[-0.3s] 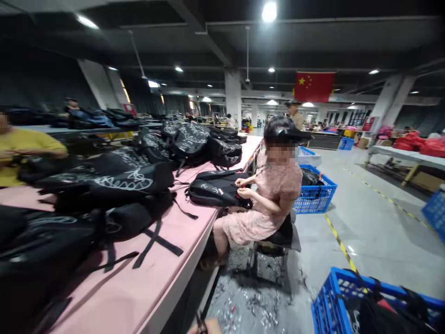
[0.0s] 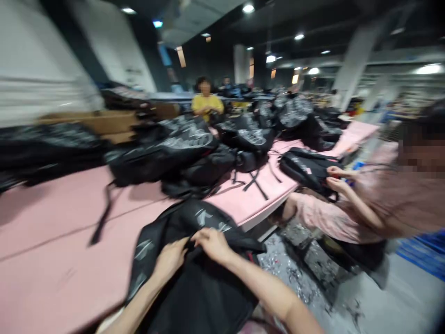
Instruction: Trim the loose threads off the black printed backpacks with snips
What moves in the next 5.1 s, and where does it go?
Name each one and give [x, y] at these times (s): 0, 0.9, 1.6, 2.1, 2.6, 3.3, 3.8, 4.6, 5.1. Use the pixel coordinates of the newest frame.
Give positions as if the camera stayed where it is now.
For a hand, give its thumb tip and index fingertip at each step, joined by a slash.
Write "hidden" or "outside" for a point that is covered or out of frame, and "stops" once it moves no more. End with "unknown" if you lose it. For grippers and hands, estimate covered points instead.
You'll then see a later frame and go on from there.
black printed backpack: [198, 269] [191, 288] [192, 265] [188, 249] [195, 248] [194, 257] [193, 261] [182, 266] [179, 267]
small black thread snips: hidden [208, 256] [212, 225] [220, 185] [228, 198] [240, 210] [237, 213] [230, 218] [227, 219]
right hand: [200, 238]/[192, 243] [216, 246]/[207, 246] [213, 225]/[214, 208] [213, 186]/[210, 192] [224, 199]/[216, 208] [233, 212]/[229, 218] [229, 216]/[225, 221] [219, 222]/[218, 228] [216, 222]/[215, 228]

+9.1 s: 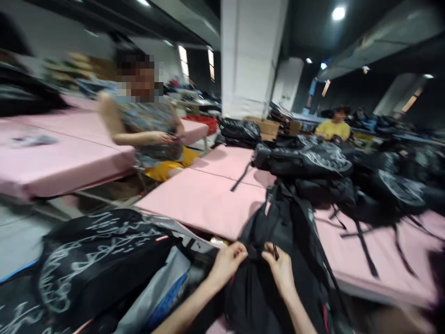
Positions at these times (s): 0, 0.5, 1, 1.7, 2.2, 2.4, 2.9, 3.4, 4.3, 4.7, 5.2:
small black thread snips: [275, 252] outside [358, 321] [376, 328] outside outside outside outside outside outside outside
left hand: [245, 254]/[246, 257] [282, 289]/[286, 290] [303, 299]/[306, 304] outside/[264, 307] [257, 322]/[265, 308] [257, 327]/[265, 310] outside/[282, 324] [295, 327]/[297, 322] outside outside outside
right hand: [265, 251]/[266, 245] [358, 329]/[358, 325] [363, 304]/[347, 296] [364, 315]/[353, 311] outside outside outside outside outside outside outside

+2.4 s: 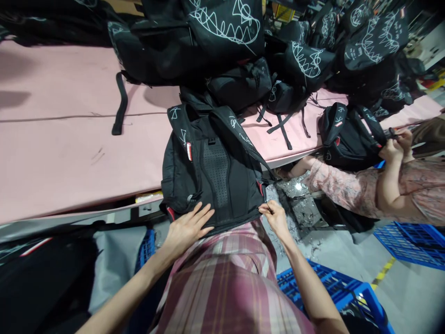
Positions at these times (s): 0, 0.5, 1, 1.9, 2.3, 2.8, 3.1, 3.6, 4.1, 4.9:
black printed backpack: [213, 172] [214, 171] [217, 173] [216, 171] [215, 172] [213, 173] [209, 173] [206, 171] [201, 165] [207, 167]
small black thread snips: [268, 209] [283, 216] [264, 221] [260, 209] [261, 209] [255, 207] [258, 211] [256, 209] [255, 199] [255, 207]
left hand: [212, 225]/[215, 212] [223, 224]/[231, 211] [240, 206]/[242, 202] [256, 206]/[257, 209] [254, 206]/[255, 210] [250, 212]/[255, 209] [216, 230]/[221, 215] [210, 219]/[215, 214] [206, 213]/[211, 207] [213, 221]/[216, 216]
right hand: [261, 210]/[259, 212] [273, 212]/[271, 211] [259, 217]/[262, 210] [265, 213]/[257, 208] [264, 213]/[259, 210] [262, 210]/[263, 212] [259, 216]/[262, 218] [261, 212]/[259, 213] [258, 204]/[255, 205] [253, 209]/[245, 207]

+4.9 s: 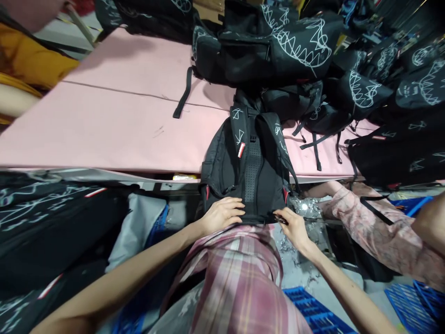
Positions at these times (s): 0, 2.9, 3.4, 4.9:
black printed backpack: [247, 169] [225, 173] [236, 182] [236, 164]
small black thread snips: [281, 219] hidden [256, 181] [283, 122]
left hand: [242, 220]/[244, 216] [170, 205]/[168, 198] [156, 202]/[171, 199] [189, 104]/[196, 112]

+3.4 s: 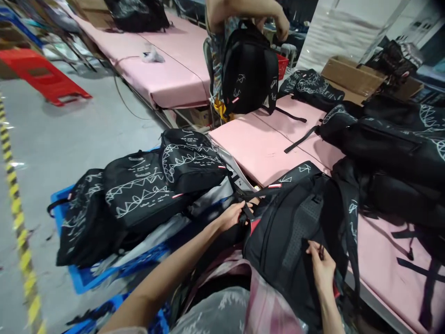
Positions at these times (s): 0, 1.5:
black printed backpack: [302, 237] [312, 220]
small black thread snips: [321, 252] [390, 219]
left hand: [245, 201]/[252, 206] [308, 158]/[306, 162]
right hand: [311, 245]/[309, 248] [376, 211]/[373, 212]

